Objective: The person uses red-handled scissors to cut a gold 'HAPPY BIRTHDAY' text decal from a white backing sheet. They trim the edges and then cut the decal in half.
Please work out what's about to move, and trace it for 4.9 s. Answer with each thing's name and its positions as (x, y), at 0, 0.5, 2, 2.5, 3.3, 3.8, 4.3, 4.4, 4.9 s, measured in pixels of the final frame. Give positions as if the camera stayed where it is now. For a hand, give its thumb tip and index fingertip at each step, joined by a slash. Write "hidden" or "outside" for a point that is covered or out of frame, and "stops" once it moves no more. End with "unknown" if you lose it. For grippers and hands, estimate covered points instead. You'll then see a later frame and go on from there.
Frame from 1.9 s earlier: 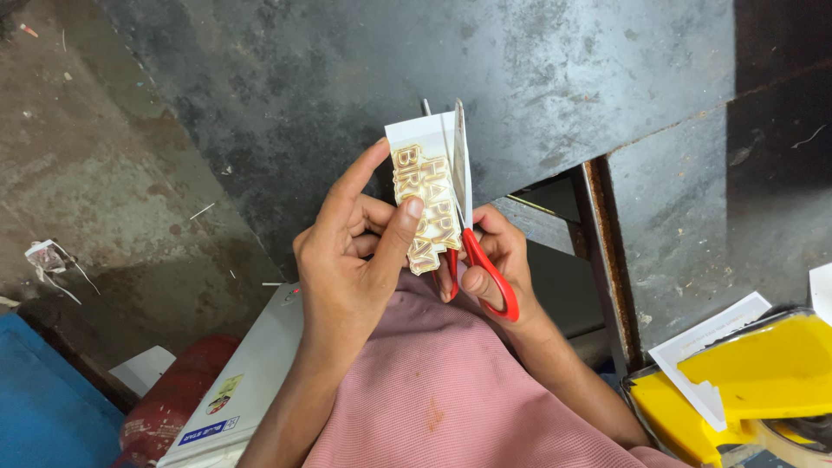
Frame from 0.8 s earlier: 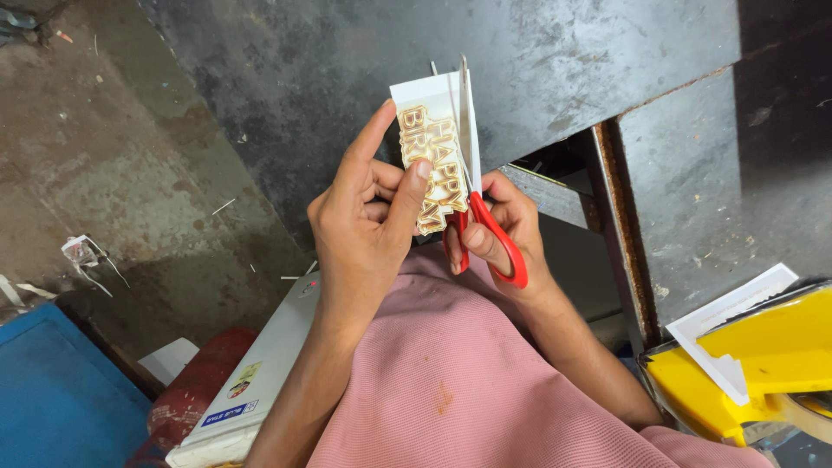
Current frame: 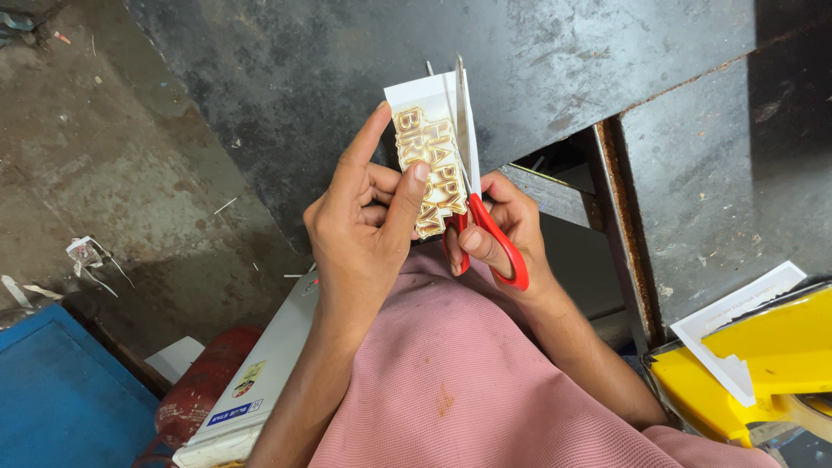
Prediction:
red-handled scissors: (472, 192) (473, 192) (411, 297) (376, 375) (351, 401) (358, 399) (362, 384) stops
gold HAPPY BIRTHDAY paper decal: (429, 157) (429, 158) (351, 278) (322, 349) (287, 396) (295, 394) (303, 375) stops
left hand: (419, 170)/(383, 109) (420, 170)/(384, 109) (348, 294)/(283, 242) (317, 365)/(246, 317) (280, 409)/(214, 359) (286, 405)/(218, 355) (295, 395)/(226, 338) stops
right hand: (466, 235)/(458, 202) (465, 234)/(458, 202) (400, 346)/(405, 301) (384, 450)/(356, 339) outside/(354, 344) outside/(361, 342) outside/(369, 331) stops

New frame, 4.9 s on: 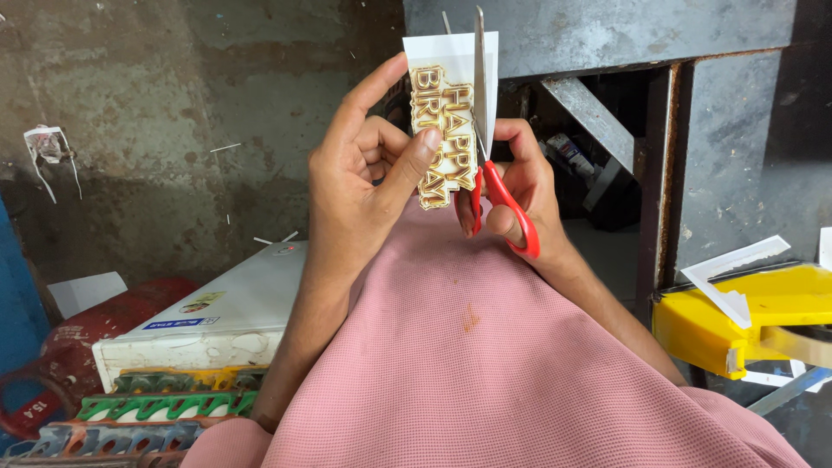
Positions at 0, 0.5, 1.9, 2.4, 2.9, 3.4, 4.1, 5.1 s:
red-handled scissors: (485, 156) (473, 159) (492, 159) (473, 157) (476, 154) (492, 146) (534, 128) (546, 54)
gold HAPPY BIRTHDAY paper decal: (443, 125) (432, 129) (452, 126) (430, 132) (432, 130) (456, 123) (510, 106) (519, 28)
left hand: (432, 138)/(397, 61) (420, 140)/(388, 62) (445, 138)/(397, 74) (419, 141)/(382, 68) (423, 136)/(385, 68) (452, 103)/(417, 63) (510, 87)/(484, 55) (516, 2)/outside
right hand: (504, 227)/(478, 139) (500, 230)/(474, 139) (501, 218)/(491, 117) (496, 230)/(478, 129) (495, 218)/(479, 127) (517, 211)/(489, 122) (565, 177)/(523, 104) (557, 89)/(530, 53)

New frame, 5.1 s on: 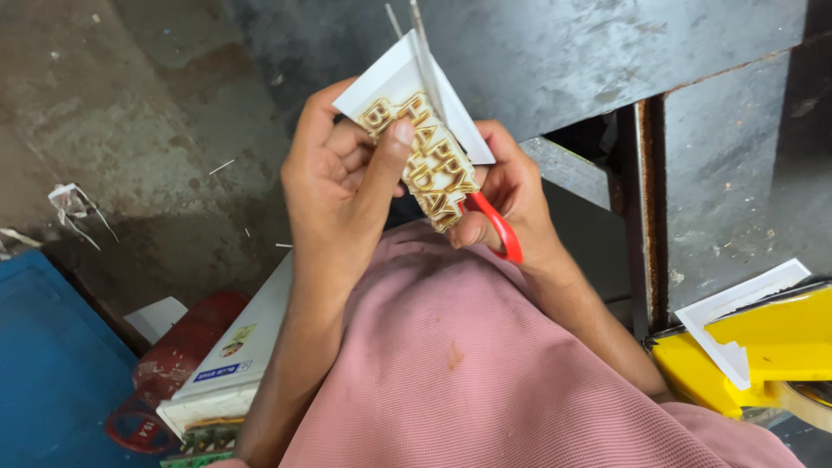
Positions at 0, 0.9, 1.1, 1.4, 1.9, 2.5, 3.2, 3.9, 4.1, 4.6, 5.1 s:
red-handled scissors: (459, 162) (628, 250) (695, 236) (801, 285) outside outside outside outside outside outside outside
gold HAPPY BIRTHDAY paper decal: (417, 146) (599, 212) (684, 191) outside outside outside outside outside outside outside outside
left hand: (402, 127)/(378, 89) (597, 200)/(603, 96) (695, 170)/(747, 30) outside outside outside outside outside outside outside outside
right hand: (468, 233)/(449, 140) (590, 352)/(592, 228) (669, 352)/(643, 201) (813, 461)/(764, 186) outside outside outside outside outside outside outside

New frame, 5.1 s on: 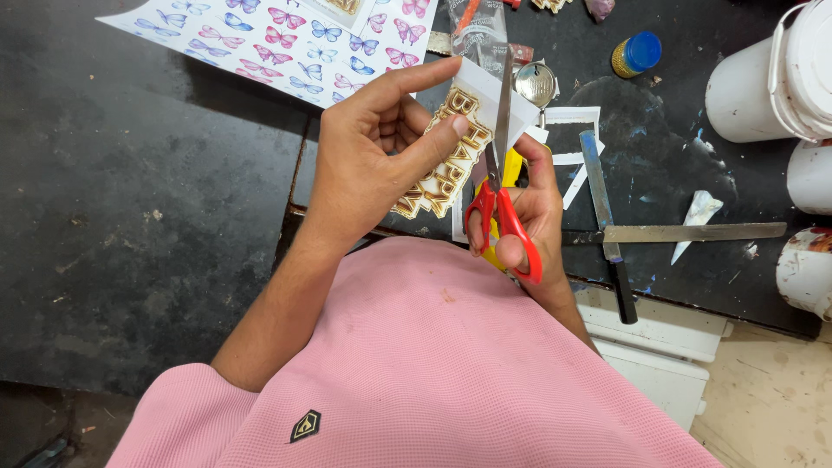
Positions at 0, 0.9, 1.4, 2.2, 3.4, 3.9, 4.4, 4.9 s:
red-handled scissors: (495, 179) (489, 184) (479, 190) (475, 186) (472, 196) (487, 195) stops
gold HAPPY BIRTHDAY paper decal: (452, 146) (444, 154) (433, 167) (405, 144) (421, 149) (439, 162) (444, 158) (445, 171)
left hand: (459, 128)/(454, 62) (456, 140)/(444, 78) (442, 150)/(433, 86) (426, 158)/(418, 97) (434, 168)/(440, 114) (458, 179)/(462, 133) (462, 177)/(458, 133) (460, 152)/(449, 142)
right hand: (509, 250)/(509, 132) (515, 258)/(489, 143) (491, 266)/(487, 151) (487, 260)/(486, 157) (484, 270)/(483, 175) (507, 271)/(485, 165) (514, 263)/(491, 138) (504, 262)/(491, 134)

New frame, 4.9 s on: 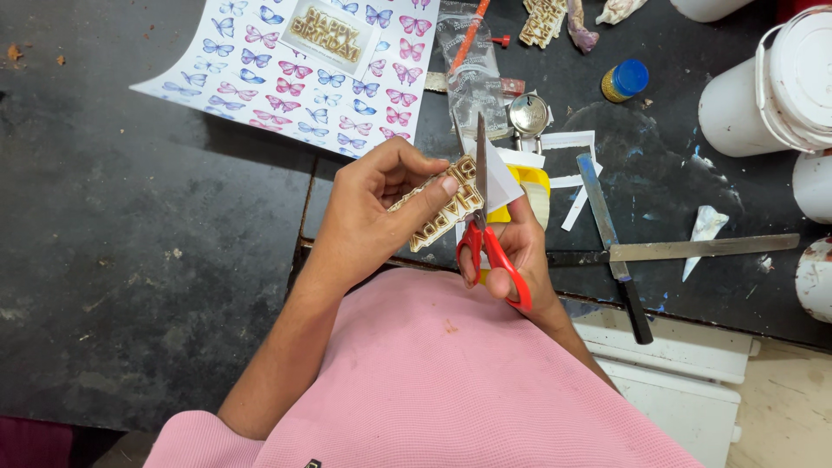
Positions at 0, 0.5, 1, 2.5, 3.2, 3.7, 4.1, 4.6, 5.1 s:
red-handled scissors: (480, 218) (479, 216) (487, 211) (490, 200) (482, 202) (485, 219) (476, 219) (467, 228) (457, 239)
gold HAPPY BIRTHDAY paper decal: (441, 203) (443, 208) (461, 206) (480, 199) (457, 204) (445, 216) (435, 218) (412, 226) (386, 243)
left hand: (453, 185)/(443, 176) (449, 191)/(436, 183) (461, 191)/(443, 181) (473, 181)/(456, 173) (453, 191)/(441, 173) (449, 203)/(447, 171) (443, 207)/(439, 177) (419, 214)/(420, 184) (405, 227)/(414, 197)
right hand: (499, 286)/(485, 166) (496, 282)/(485, 165) (499, 274)/(488, 163) (487, 263)/(488, 162) (490, 279)/(493, 162) (497, 291)/(499, 164) (480, 287)/(494, 173) (482, 302)/(481, 183) (481, 316)/(467, 189)

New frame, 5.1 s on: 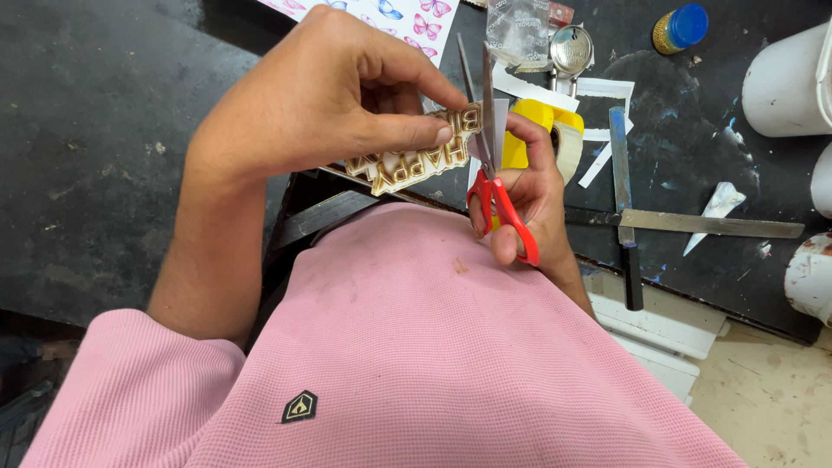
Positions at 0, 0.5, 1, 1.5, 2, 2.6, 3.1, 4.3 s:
red-handled scissors: (487, 166) (486, 166) (493, 160) (478, 157) (421, 164) (350, 160) (378, 164) (257, 169)
gold HAPPY BIRTHDAY paper decal: (416, 152) (412, 145) (427, 141) (410, 145) (337, 164) (257, 157) (286, 163) (114, 211)
left hand: (442, 135)/(457, 102) (442, 130)/(456, 98) (453, 126)/(465, 97) (432, 128)/(445, 100) (352, 145)/(365, 122) (252, 172)/(255, 133) (282, 172)/(292, 127) (115, 213)/(102, 192)
right hand: (508, 249)/(502, 115) (509, 249)/(497, 119) (509, 236)/(504, 115) (493, 242)/(496, 117) (428, 245)/(436, 127) (371, 235)/(365, 129) (405, 243)/(385, 124) (260, 238)/(288, 155)

